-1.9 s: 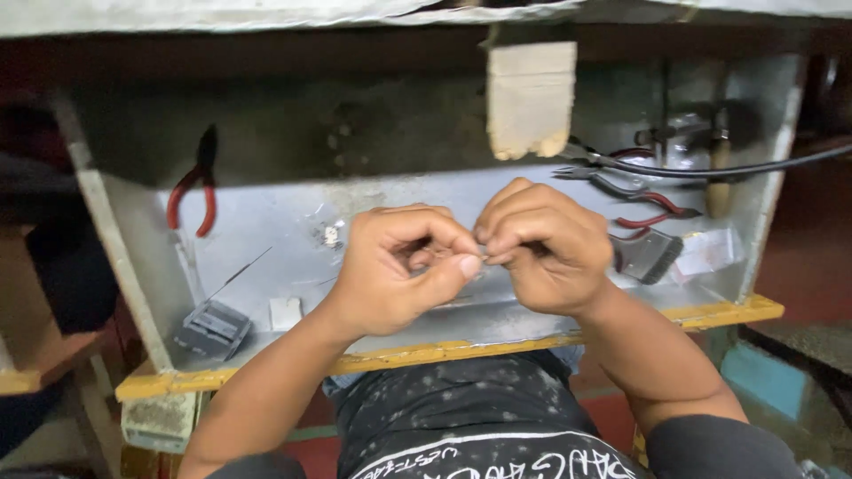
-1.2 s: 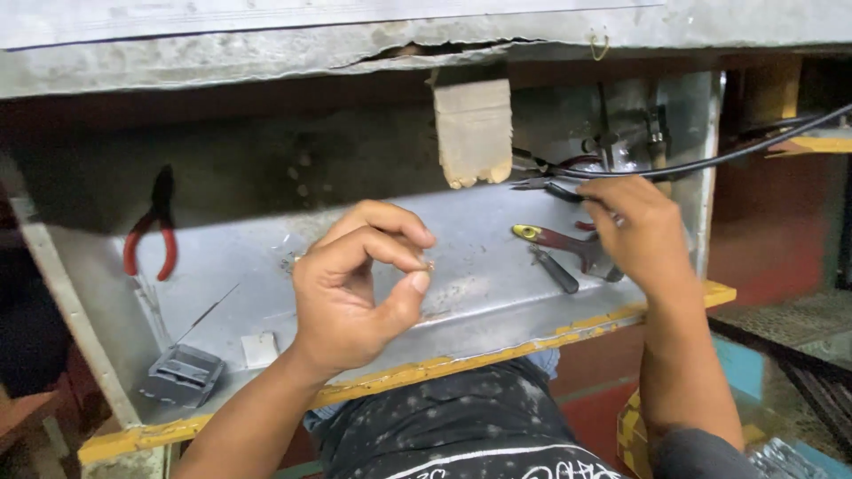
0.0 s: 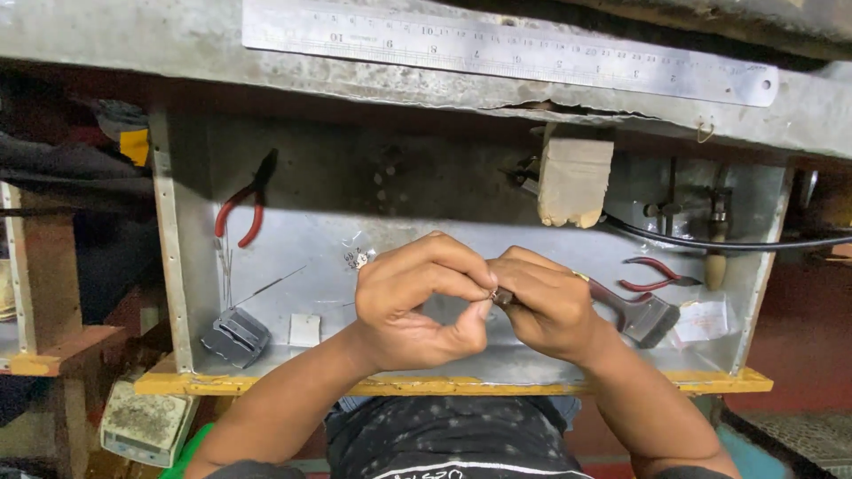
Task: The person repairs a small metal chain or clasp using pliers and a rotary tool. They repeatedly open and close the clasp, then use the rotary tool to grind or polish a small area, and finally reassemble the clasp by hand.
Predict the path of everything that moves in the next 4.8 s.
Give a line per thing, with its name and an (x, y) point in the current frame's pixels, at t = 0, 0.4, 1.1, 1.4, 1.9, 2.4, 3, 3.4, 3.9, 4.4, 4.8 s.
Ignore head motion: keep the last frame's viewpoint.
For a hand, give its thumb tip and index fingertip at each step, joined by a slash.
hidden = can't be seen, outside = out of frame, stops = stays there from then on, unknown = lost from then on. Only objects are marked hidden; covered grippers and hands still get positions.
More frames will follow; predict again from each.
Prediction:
small thin metal chain with clasp: (494, 294) (497, 290) (497, 291) (502, 300) (501, 304) (505, 311) (511, 315) (509, 307) (508, 303) stops
left hand: (492, 293)/(483, 303) (494, 282)/(482, 295) (493, 288)/(485, 299) (493, 292)/(486, 307) (493, 295)/(487, 311) (499, 305)/(494, 315) (506, 307)/(503, 318) (495, 297)/(496, 308) (487, 294)/(495, 308) (487, 292)/(491, 308) (486, 291)/(487, 307)
right hand: (480, 280)/(471, 285) (485, 278)/(471, 286) (485, 277)/(472, 280) (484, 286)/(471, 281) (485, 294)/(475, 293) (473, 308)/(471, 296) (476, 314)/(475, 294) (487, 309)/(476, 296) (490, 305)/(478, 297) (488, 302)/(473, 287) (483, 296)/(475, 287)

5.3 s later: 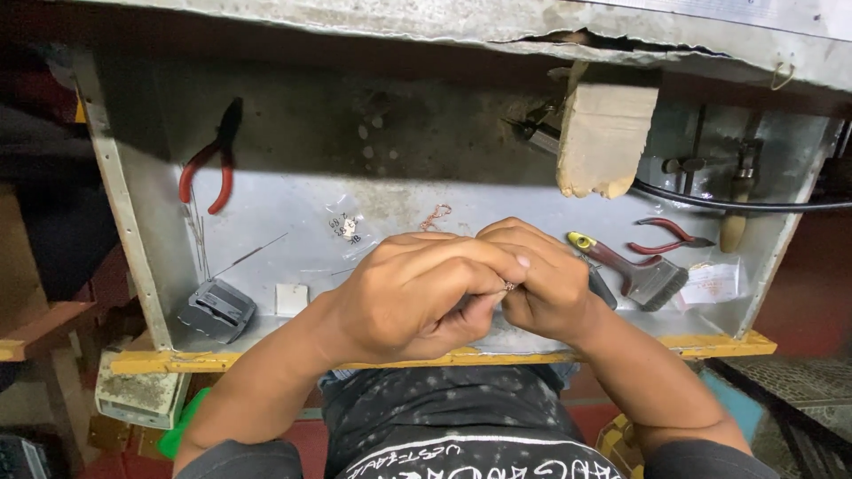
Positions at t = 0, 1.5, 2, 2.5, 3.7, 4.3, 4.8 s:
small thin metal chain with clasp: (510, 286) (517, 292) (514, 283) (514, 281) (520, 266) (518, 261) (506, 267)
left hand: (496, 293)/(492, 290) (503, 294)/(499, 293) (496, 292)/(492, 290) (494, 289)/(493, 289) (513, 267)/(513, 273) (509, 260)/(516, 265) (514, 275)/(515, 270)
right hand: (488, 282)/(483, 264) (487, 286)/(485, 250) (483, 275)/(487, 249) (486, 272)/(488, 250) (529, 262)/(532, 243) (526, 254)/(525, 257) (530, 254)/(527, 259)

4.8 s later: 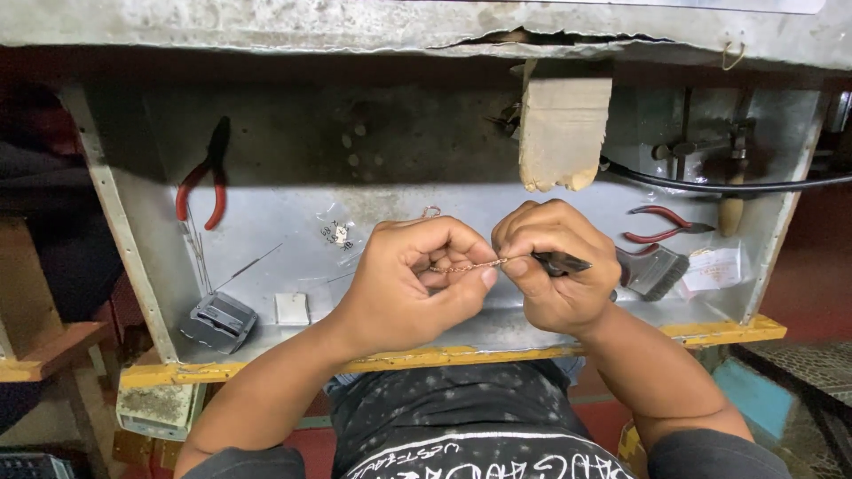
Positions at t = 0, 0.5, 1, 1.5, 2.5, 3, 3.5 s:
small thin metal chain with clasp: (485, 265) (501, 263) (503, 261) (510, 262) (478, 208) (510, 262) (577, 264)
dark-handled pliers: (558, 262) (556, 266) (565, 272) (555, 262) (558, 216) (560, 196) (560, 196)
left hand: (490, 272)/(492, 268) (485, 260)/(500, 269) (498, 268)/(498, 266) (504, 263)/(493, 269) (482, 200)/(480, 211) (528, 264)/(491, 286) (429, 281)/(445, 303)
right hand: (507, 251)/(507, 256) (501, 253)/(503, 262) (511, 266)/(506, 253) (533, 261)/(517, 259) (485, 214)/(482, 205) (519, 279)/(519, 255) (812, 213)/(735, 259)

